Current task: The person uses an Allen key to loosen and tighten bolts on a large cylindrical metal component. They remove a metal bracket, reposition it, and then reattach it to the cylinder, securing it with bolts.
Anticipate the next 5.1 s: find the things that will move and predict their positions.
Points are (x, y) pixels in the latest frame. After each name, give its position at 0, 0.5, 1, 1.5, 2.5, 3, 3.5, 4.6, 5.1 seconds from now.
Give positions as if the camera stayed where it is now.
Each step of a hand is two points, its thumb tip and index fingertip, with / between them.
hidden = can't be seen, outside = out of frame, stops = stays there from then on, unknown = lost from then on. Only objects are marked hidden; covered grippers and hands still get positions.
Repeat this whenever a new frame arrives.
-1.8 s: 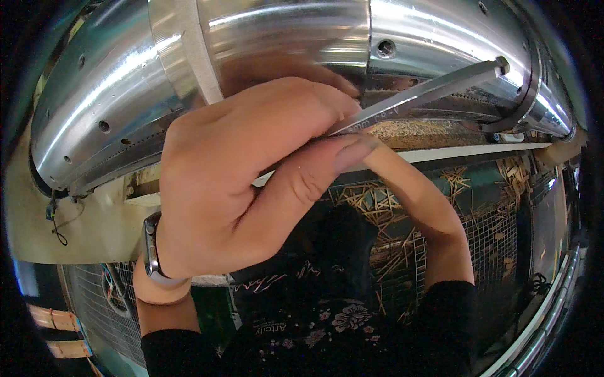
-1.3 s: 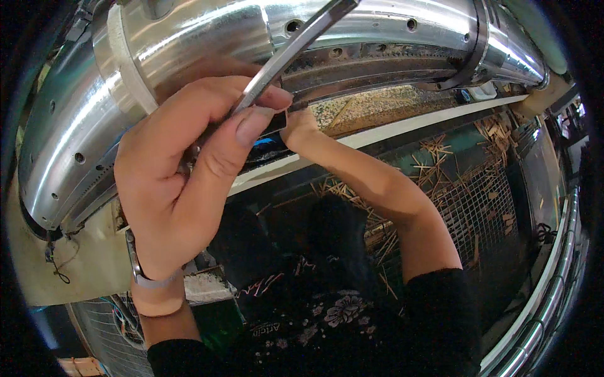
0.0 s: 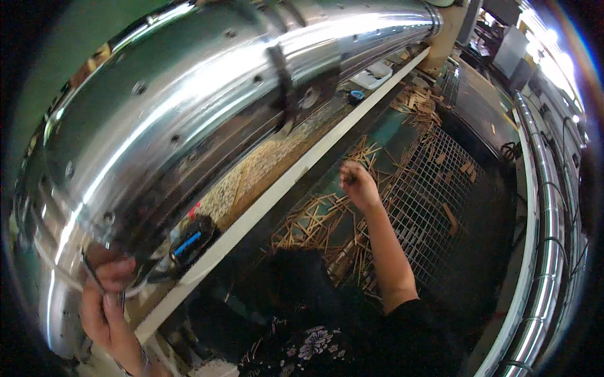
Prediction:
steel Allen key: (94, 273) (97, 267) (103, 287) (250, 225) (230, 204) stops
slotted metal bracket with white strip: (71, 254) (71, 254) (71, 254) (64, 245) (65, 238) (139, 157) (133, 162) (124, 161) (128, 161)
toothed metal half ring: hidden hidden hidden hidden (23, 229) (23, 229) (123, 316) (123, 321) (117, 332)
large steel cylinder: (189, 123) (189, 123) (189, 123) (189, 123) (170, 122) (124, 173) (111, 182) (82, 213) (74, 242)
left hand: (108, 285)/(117, 282) (113, 293)/(116, 280) (115, 285)/(129, 283) (125, 282)/(128, 267) (138, 273)/(133, 261) (147, 285)/(151, 274) (132, 262)/(135, 250) (139, 260)/(143, 257) (150, 277)/(148, 265)
right hand: (354, 169)/(348, 170) (373, 96)/(368, 100) (192, 316)/(164, 285) (265, 257)/(268, 254) (170, 209)/(147, 210) (173, 215)/(155, 204) (174, 210)/(153, 207) (179, 215)/(159, 209) (180, 214)/(162, 213)

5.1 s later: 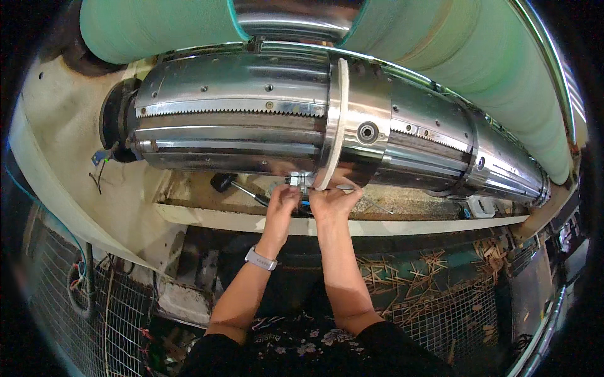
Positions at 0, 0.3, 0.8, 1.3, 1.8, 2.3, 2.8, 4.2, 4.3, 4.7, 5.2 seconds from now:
slotted metal bracket with white strip: (361, 124) (363, 124) (358, 124) (366, 128) (372, 130) (382, 141) (388, 149) (380, 279) (381, 293) (354, 326) (346, 333)
toothed metal half ring: (300, 179) (299, 180) (299, 179) (300, 178) (299, 177) (297, 179) (304, 186) (311, 236) (308, 238) (299, 261) (289, 257)
left hand: (289, 191)/(293, 184) (289, 178)/(296, 176) (287, 169)/(296, 163) (288, 174)/(299, 165) (290, 177)/(298, 167) (292, 172)/(301, 165) (296, 178)/(304, 170) (305, 267)/(306, 250) (304, 275)/(304, 256) (302, 303)/(297, 284) (297, 289)/(296, 269)
right hand: (352, 181)/(343, 169) (355, 180)/(346, 165) (356, 180)/(339, 166) (358, 183)/(348, 170) (361, 184)/(351, 173) (362, 190)/(352, 172) (362, 190)/(350, 171) (344, 292)/(336, 286) (345, 301)/(338, 295) (345, 323)/(340, 317) (333, 333)/(332, 321)

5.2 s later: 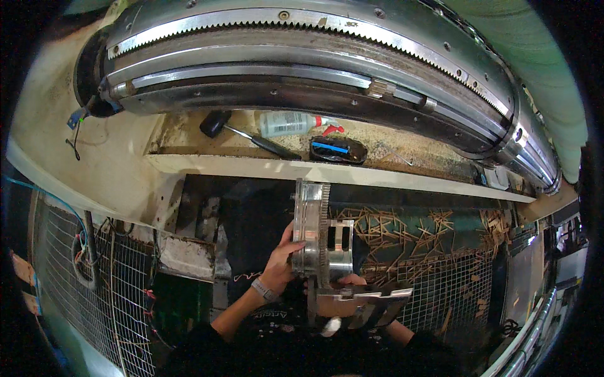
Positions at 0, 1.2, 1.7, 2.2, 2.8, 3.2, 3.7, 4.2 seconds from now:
slotted metal bracket with white strip: (354, 294) (338, 288) (345, 280) (368, 268) (365, 232) (360, 208) (359, 205) hidden
toothed metal half ring: (311, 229) (310, 229) (275, 218) (254, 237) (274, 244) (281, 213) (277, 199) hidden
left hand: (307, 247)/(306, 223) (305, 219)/(301, 223) (272, 207)/(272, 211) (248, 225)/(248, 223) (263, 226)/(249, 223) (258, 193)/(249, 188) (266, 182)/(260, 178) (320, 208)/(316, 201)
right hand: (341, 293)/(340, 279) (343, 276)/(335, 278) (357, 278)/(350, 279) (381, 290)/(375, 287) (385, 229)/(383, 232) (382, 198)/(377, 202) (377, 200)/(377, 201) (395, 165)/(400, 157)

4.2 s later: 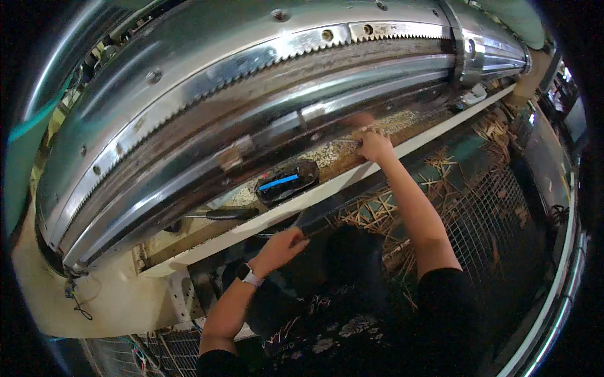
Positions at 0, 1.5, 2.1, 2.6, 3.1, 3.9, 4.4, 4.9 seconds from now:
steel Allen key: hidden (495, 28) hidden hidden hidden (517, 70) hidden (514, 16)
large steel cylinder: (274, 94) (418, 29) (396, 37) (410, 52) (423, 68) (398, 39) (379, 34) (380, 35)
left hand: (304, 240)/(298, 234) (333, 178)/(321, 172) (329, 174)/(310, 177) (333, 175)/(321, 172) (335, 176)/(322, 169) (421, 107)/(429, 85) (434, 61)/(439, 41) (425, 76)/(430, 58)
right hand: (356, 148)/(357, 137) (504, 24)/(504, 24) (493, 19)/(491, 20) unknown

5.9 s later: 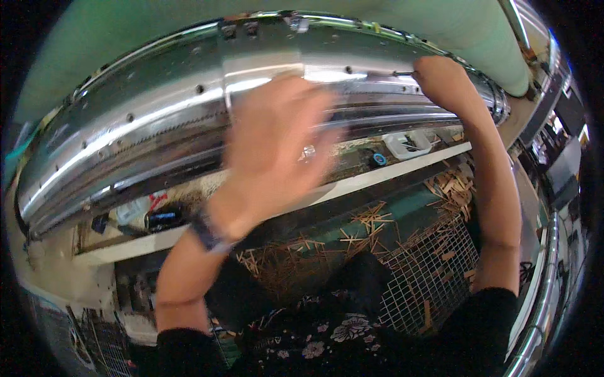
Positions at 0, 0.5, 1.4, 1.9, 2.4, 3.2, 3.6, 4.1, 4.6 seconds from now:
steel Allen key: (406, 74) (411, 88) (421, 121) (331, 50) (324, 71) (322, 69) (319, 61) (310, 57) (299, 47)
large steel cylinder: (274, 71) (215, 111) (215, 104) (179, 112) stops
left hand: (329, 120)/(329, 85) (460, 89)/(450, 83) (406, 171)/(410, 148) (251, 153)/(250, 145) (252, 128)/(232, 105) (286, 92)/(267, 48) (286, 89)/(263, 46) (278, 90)/(255, 44) (269, 80)/(255, 47)
right hand: (415, 70)/(420, 72) (420, 81)/(421, 81) (441, 139)/(437, 138) (318, 59)/(306, 56) (301, 84)/(292, 80) (338, 77)/(330, 65) outside outside outside

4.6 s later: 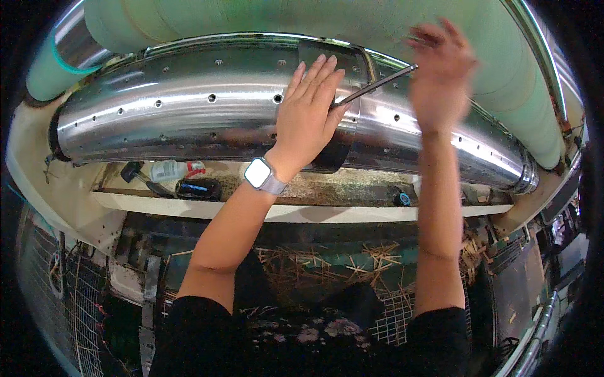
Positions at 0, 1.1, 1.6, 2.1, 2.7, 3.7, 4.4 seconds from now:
steel Allen key: (376, 85) (370, 111) (358, 104) (350, 91) (340, 77) (333, 70) (282, 77)
left hand: (344, 103)/(343, 73) (343, 118)/(322, 93) (335, 111)/(303, 82) (331, 110)/(304, 84) (327, 109)/(299, 82) (330, 106)/(300, 83) (303, 90)/(297, 89)
right hand: (502, 71)/(468, 25) (394, 75)/(381, 91) (398, 84)/(382, 94) (353, 67)/(350, 73) (346, 53)/(341, 66) (572, 139)/(538, 60) (347, 104)/(345, 90)

